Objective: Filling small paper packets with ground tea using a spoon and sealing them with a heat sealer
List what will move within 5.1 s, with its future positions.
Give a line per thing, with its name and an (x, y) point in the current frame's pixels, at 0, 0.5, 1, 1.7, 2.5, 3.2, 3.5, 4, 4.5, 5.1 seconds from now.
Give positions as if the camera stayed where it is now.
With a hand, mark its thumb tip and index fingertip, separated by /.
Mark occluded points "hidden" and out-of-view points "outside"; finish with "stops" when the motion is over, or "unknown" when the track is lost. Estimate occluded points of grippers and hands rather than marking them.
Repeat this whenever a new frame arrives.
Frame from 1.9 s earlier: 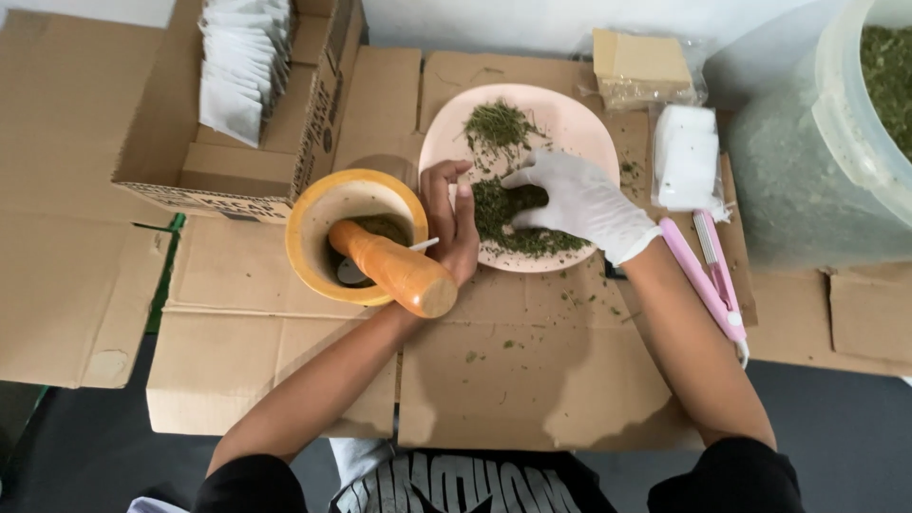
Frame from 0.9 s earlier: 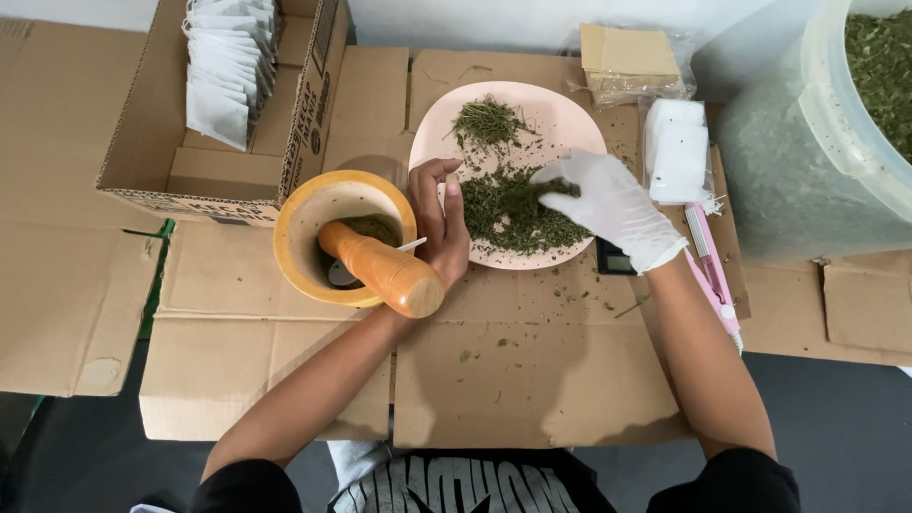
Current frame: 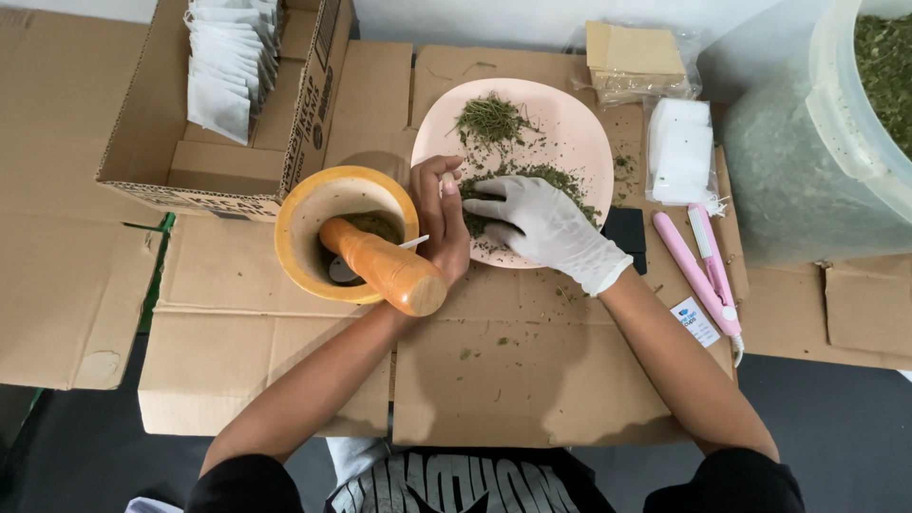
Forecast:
left hand: (444, 181)/(460, 166) (418, 187)/(441, 156) (420, 181)/(440, 155) (423, 178)/(442, 156) (429, 178)/(448, 157) (430, 177)/(449, 159) (429, 174)/(447, 153) (429, 176)/(449, 157) stops
right hand: (482, 228)/(462, 208) (474, 205)/(436, 188) (530, 198)/(506, 184) (542, 189)/(527, 158) (555, 204)/(546, 178) (585, 176)/(575, 180) (564, 182)/(554, 180) (532, 213)/(525, 199) (520, 211)/(526, 170) (505, 219)/(499, 164)

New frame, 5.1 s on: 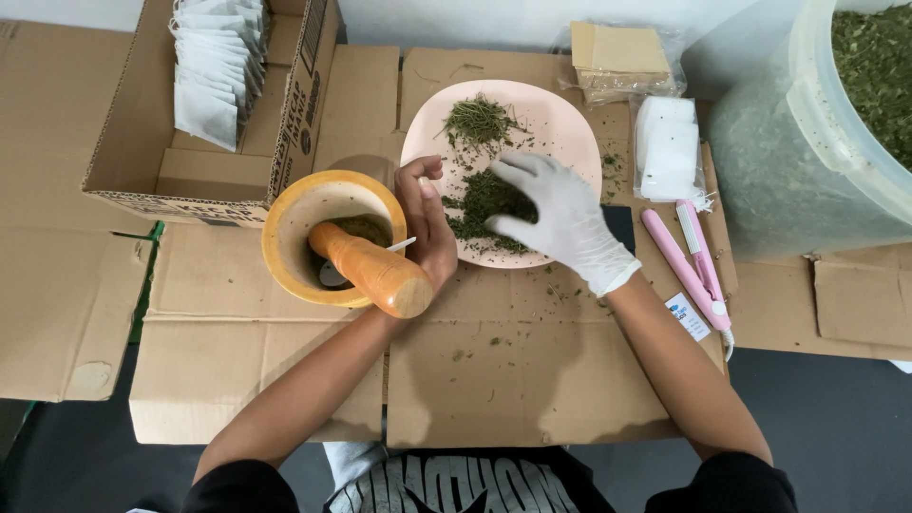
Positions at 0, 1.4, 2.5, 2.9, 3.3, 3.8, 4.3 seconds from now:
right hand: (494, 219)/(487, 165) (480, 204)/(464, 207) (487, 95)/(487, 93) (492, 185)/(489, 178) (491, 186)/(494, 181) (504, 169)/(504, 155) (499, 104)/(495, 95)

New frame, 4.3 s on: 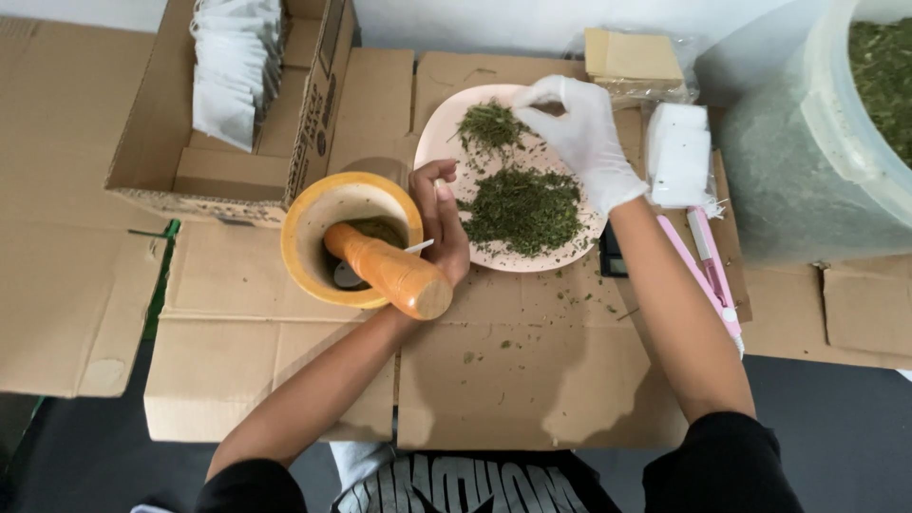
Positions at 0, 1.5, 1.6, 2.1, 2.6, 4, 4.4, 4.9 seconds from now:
right hand: (514, 110)/(510, 101) (500, 193)/(502, 187) (497, 190)/(501, 186) (512, 168)/(511, 159) (506, 94)/(507, 89) (536, 192)/(524, 174) (546, 190)/(529, 169) (503, 238)/(493, 183)

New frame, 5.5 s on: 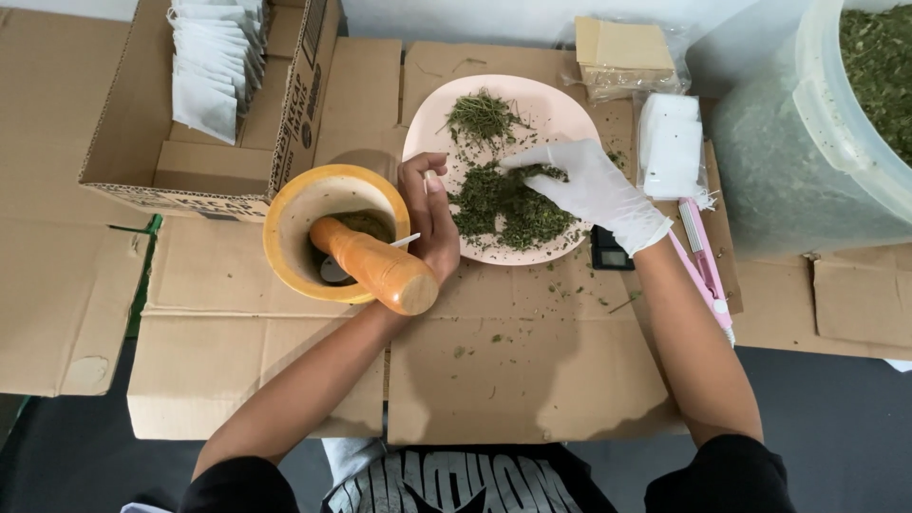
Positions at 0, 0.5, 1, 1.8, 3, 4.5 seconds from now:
pile of crushed green tea leaves: (509, 205) (505, 205) (505, 205) (537, 214) stops
left hand: (425, 177)/(442, 161) (421, 173)/(440, 159) (421, 176)/(440, 162) (481, 195)/(477, 180) (482, 185)/(480, 167) (527, 212)/(523, 163)
right hand: (526, 176)/(500, 157) (514, 169)/(507, 164) (509, 174)/(501, 170) (623, 164)/(619, 155) (668, 189)/(675, 189) (519, 192)/(532, 188)

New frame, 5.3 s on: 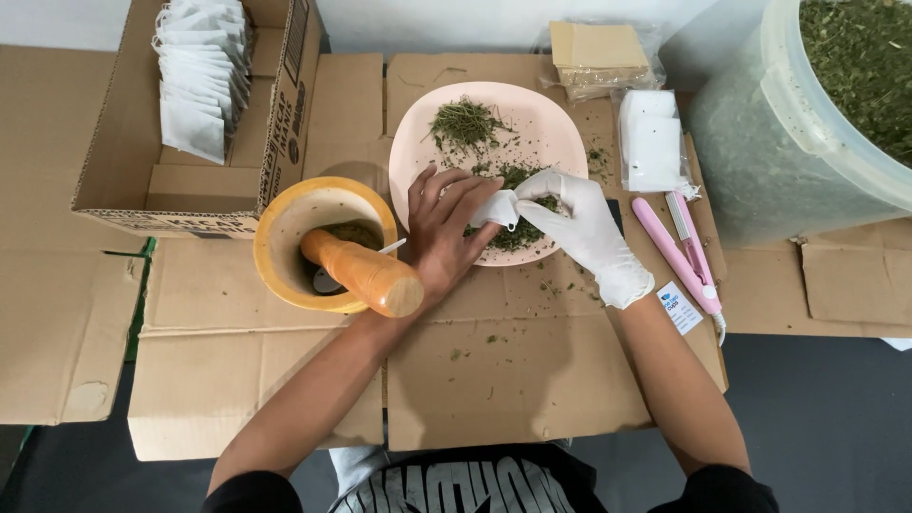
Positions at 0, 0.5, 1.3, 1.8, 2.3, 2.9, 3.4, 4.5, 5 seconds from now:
white plastic spoon: (385, 251) (385, 251) (385, 251) (385, 251) (385, 251) (385, 251) (385, 251) (380, 233) (536, 120)
small white paper tea packet: (497, 209) (500, 211) (496, 216) (499, 195) (504, 203) (497, 204) (493, 199) hidden (480, 195)
left hand: (500, 219)/(500, 183) (502, 220)/(502, 188) (488, 199)/(489, 202) (514, 220)/(490, 155) (515, 223)/(507, 173) (506, 215)/(504, 179) (501, 209)/(491, 172) (498, 214)/(470, 209) (498, 200)/(476, 164)
right hand: (520, 200)/(516, 204) (521, 204)/(513, 205) (520, 203)/(509, 202) (518, 200)/(513, 198) (511, 205)/(503, 203) (504, 202)/(500, 200) (532, 180)/(530, 165) (389, 203)/(377, 198) (586, 106)/(579, 103)

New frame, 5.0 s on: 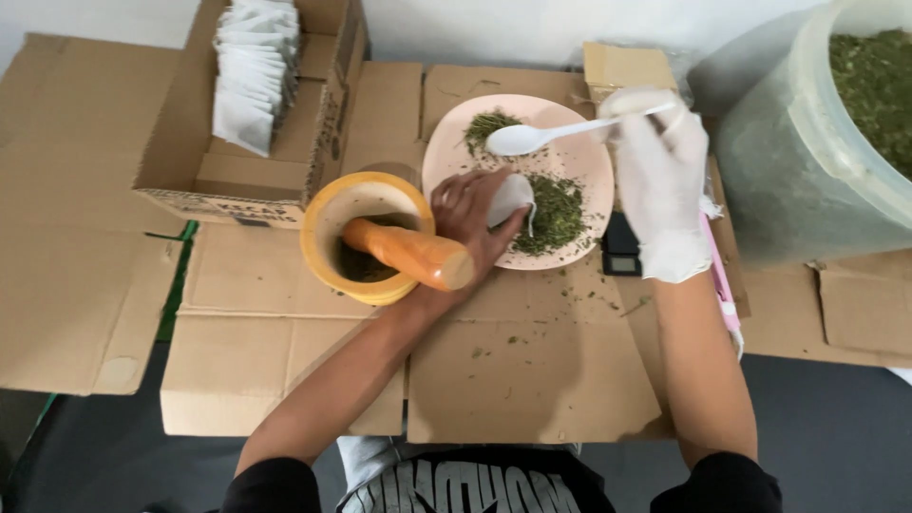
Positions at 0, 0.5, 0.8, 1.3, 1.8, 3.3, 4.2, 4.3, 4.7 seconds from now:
white plastic spoon: (570, 130) (636, 156) (609, 176) (613, 165) (584, 169) (626, 170) (608, 170) (608, 168) (588, 167)
right hand: (619, 119)/(613, 115) (686, 145)/(660, 145) (652, 148)/(627, 156) (677, 139)/(654, 143) (648, 139)/(624, 144) (685, 141)/(660, 152) (666, 144)/(645, 148) (669, 140)/(648, 144) (652, 134)/(628, 142)

